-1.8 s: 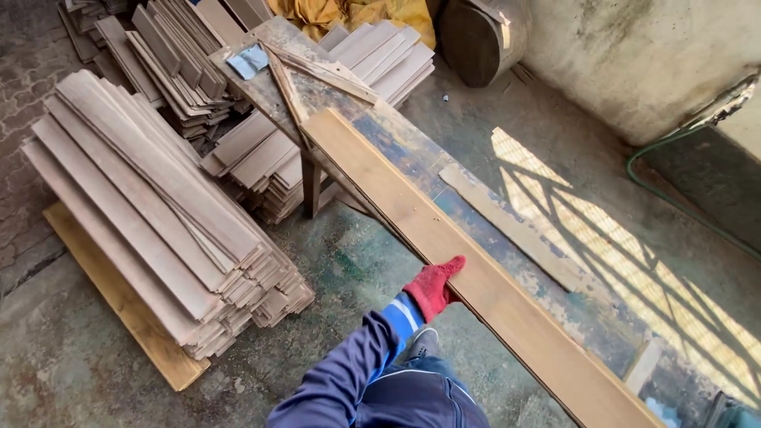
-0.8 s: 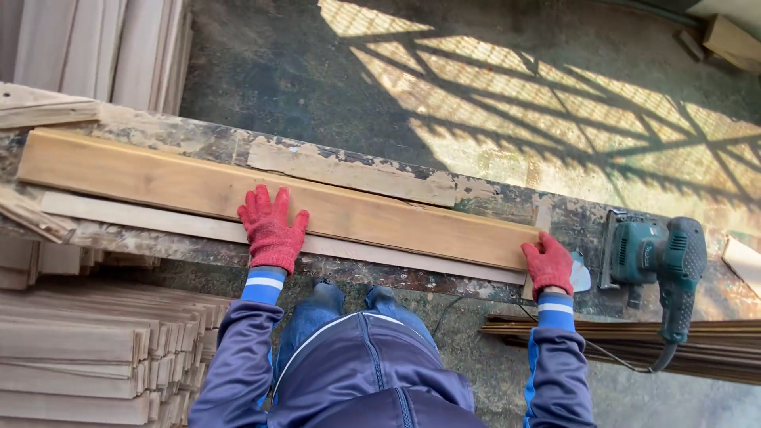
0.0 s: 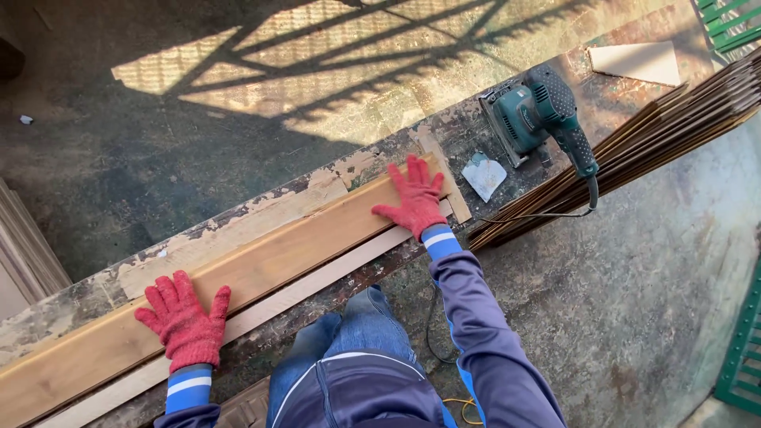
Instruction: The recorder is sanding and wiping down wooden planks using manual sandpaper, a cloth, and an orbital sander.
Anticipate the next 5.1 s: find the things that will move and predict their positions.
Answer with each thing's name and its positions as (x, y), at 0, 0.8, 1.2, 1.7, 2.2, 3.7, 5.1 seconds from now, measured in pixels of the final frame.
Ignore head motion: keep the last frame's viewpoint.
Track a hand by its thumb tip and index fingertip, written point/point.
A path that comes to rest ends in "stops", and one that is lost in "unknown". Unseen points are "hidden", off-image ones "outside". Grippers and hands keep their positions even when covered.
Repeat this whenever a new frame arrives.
long tan wooden plank: (220, 277) (224, 290) (77, 413) stops
teal orbital sander: (537, 117) (537, 117) (530, 134) (520, 125) (491, 142) (202, 315) outside
left hand: (228, 294)/(178, 276) (228, 301)/(177, 285) (273, 321)/(223, 339) (349, 307)/(319, 306) (337, 356)/(321, 336) (210, 333)/(233, 309) outside/(2, 417)
right hand: (380, 207)/(395, 162) (394, 197)/(403, 168) (540, 164)/(571, 132) (536, 150)/(536, 153) (507, 189)/(503, 184) (252, 316)/(242, 301) outside

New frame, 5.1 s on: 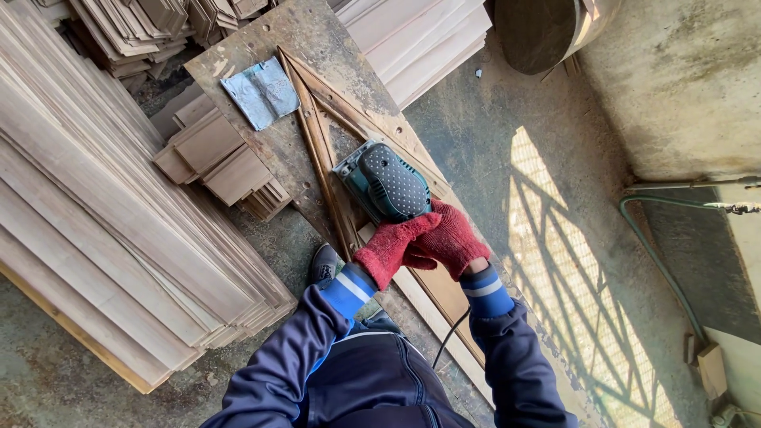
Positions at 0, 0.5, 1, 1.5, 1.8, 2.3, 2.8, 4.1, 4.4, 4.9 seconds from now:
teal orbital sander: (385, 184) (394, 205) (439, 268) (504, 328) (522, 344) (486, 312) (428, 264) (408, 187) (391, 192) (407, 211)
left hand: (439, 219)/(432, 226) (445, 240)/(436, 244) (487, 313)/(478, 308) (553, 382)/(541, 380) (565, 399)/(552, 403) (533, 362)/(526, 359) (478, 295)/(461, 301) (460, 223)/(449, 232) (443, 222)/(434, 233) (460, 243)/(439, 247)
right hand: (409, 222)/(412, 216) (415, 243)/(420, 240) (459, 314)/(461, 300) (520, 380)/(521, 358) (537, 394)/(536, 381) (506, 361)/(505, 339) (453, 310)/(451, 300) (428, 227)/(433, 220) (413, 232)/(416, 225) (424, 255)/(432, 244)

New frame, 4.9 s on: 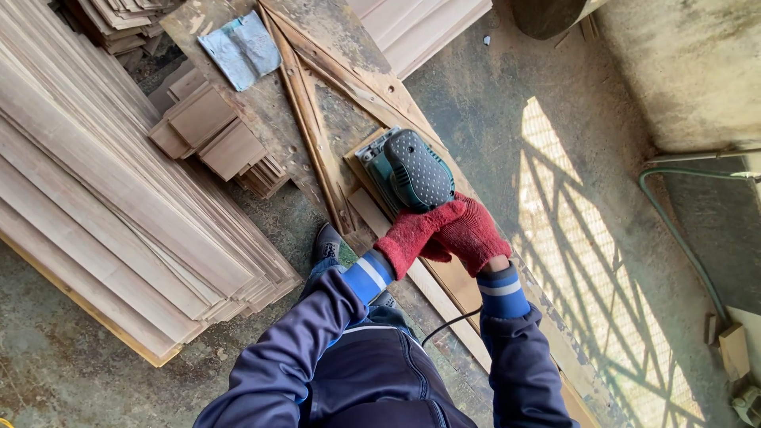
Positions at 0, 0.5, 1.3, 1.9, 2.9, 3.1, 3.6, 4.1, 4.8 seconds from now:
teal orbital sander: (409, 172) (461, 245) (521, 321) (477, 281) (389, 166) (372, 148) (386, 175) (437, 259) (512, 341)
left hand: (465, 206)/(443, 213) (518, 285)/(498, 284) (573, 380)/(561, 382) (536, 326)/(519, 329) (456, 205)/(423, 203) (429, 176)/(415, 188) (446, 206)/(428, 213) (496, 297)/(468, 286) (567, 389)/(537, 392)
right hand: (426, 219)/(435, 208) (481, 289)/(482, 277) (538, 375)/(538, 360) (500, 325)/(500, 313) (409, 217)/(421, 201) (392, 191)/(405, 182) (404, 220)/(419, 210) (459, 305)/(464, 293) (533, 391)/(531, 373)

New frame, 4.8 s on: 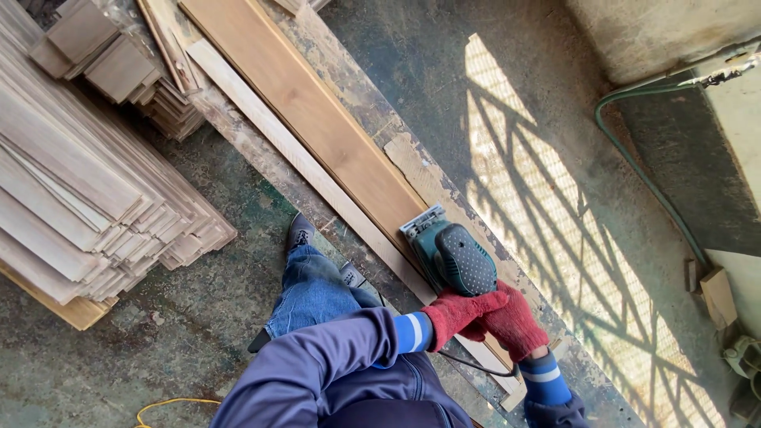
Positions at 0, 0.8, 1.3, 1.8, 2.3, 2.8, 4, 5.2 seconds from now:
teal orbital sander: (451, 254) (352, 171) (276, 86) (319, 141) (434, 243) (476, 315) (361, 142) (503, 328)
left hand: (506, 293)/(484, 311) (407, 196)/(391, 203) (329, 103)/(325, 119) (373, 166)/(365, 174) (489, 284)/(467, 281) (527, 371)/(512, 377) (431, 170)/(392, 177) (554, 370)/(526, 384)
right hand: (476, 306)/(475, 289) (379, 203)/(379, 202) (309, 134)/(321, 134) (344, 189)/(358, 181) (448, 287)/(457, 278) (489, 368)/(494, 351) (381, 205)/(389, 183) (509, 371)/(521, 375)

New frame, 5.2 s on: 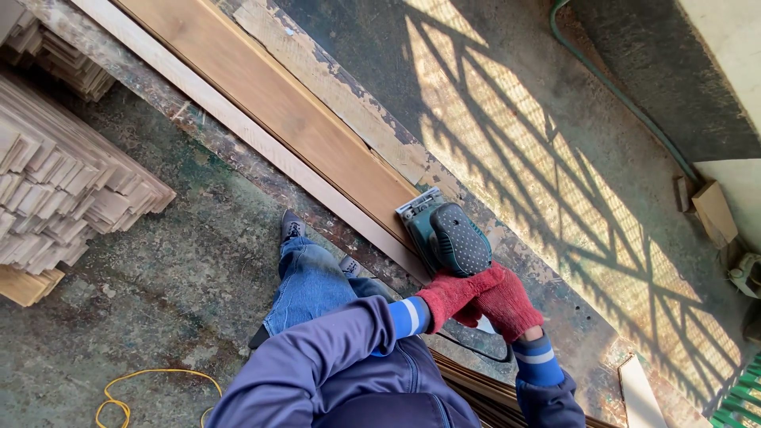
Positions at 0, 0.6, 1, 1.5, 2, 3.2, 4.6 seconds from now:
teal orbital sander: (446, 235) (362, 145) (294, 64) (346, 118) (440, 224) (305, 122) (450, 219)
left hand: (498, 269)/(479, 297) (417, 162)/(392, 188) (352, 76)/(329, 105) (395, 144)/(391, 172) (490, 260)/(473, 283) (349, 138)/(349, 160) (505, 252)/(494, 271)
right hand: (455, 281)/(468, 283) (379, 191)/(395, 186) (340, 152)/(355, 146) (360, 172)/(377, 160) (444, 273)/(460, 275) (329, 150)/(333, 168) (489, 259)/(480, 258)

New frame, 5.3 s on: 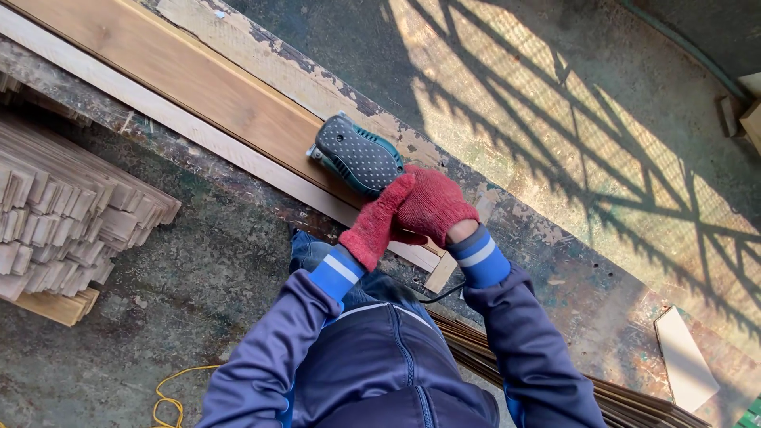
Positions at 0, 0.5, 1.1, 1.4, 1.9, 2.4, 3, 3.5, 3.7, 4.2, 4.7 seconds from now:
teal orbital sander: (357, 157) (467, 241) (421, 228) (357, 188) (394, 203) (498, 248) (420, 197) (332, 158) (292, 142) (212, 95) (306, 137)
left hand: (423, 175)/(423, 189) (527, 280)/(521, 299) (477, 263)/(468, 274) (411, 212)/(403, 215) (454, 234)/(451, 242) (560, 293)/(540, 303) (484, 227)/(475, 249) (393, 174)/(392, 199) (353, 155)/(356, 174) (237, 86)/(271, 115) (357, 148)/(352, 167)
right hand: (389, 192)/(396, 180) (502, 286)/(499, 275) (458, 266)/(460, 263) (385, 217)/(387, 217) (426, 251)/(436, 238) (526, 299)/(527, 292) (456, 233)/(459, 229) (355, 200)/(368, 186) (309, 184)/(324, 165) (253, 143)/(283, 129) (330, 183)/(353, 175)

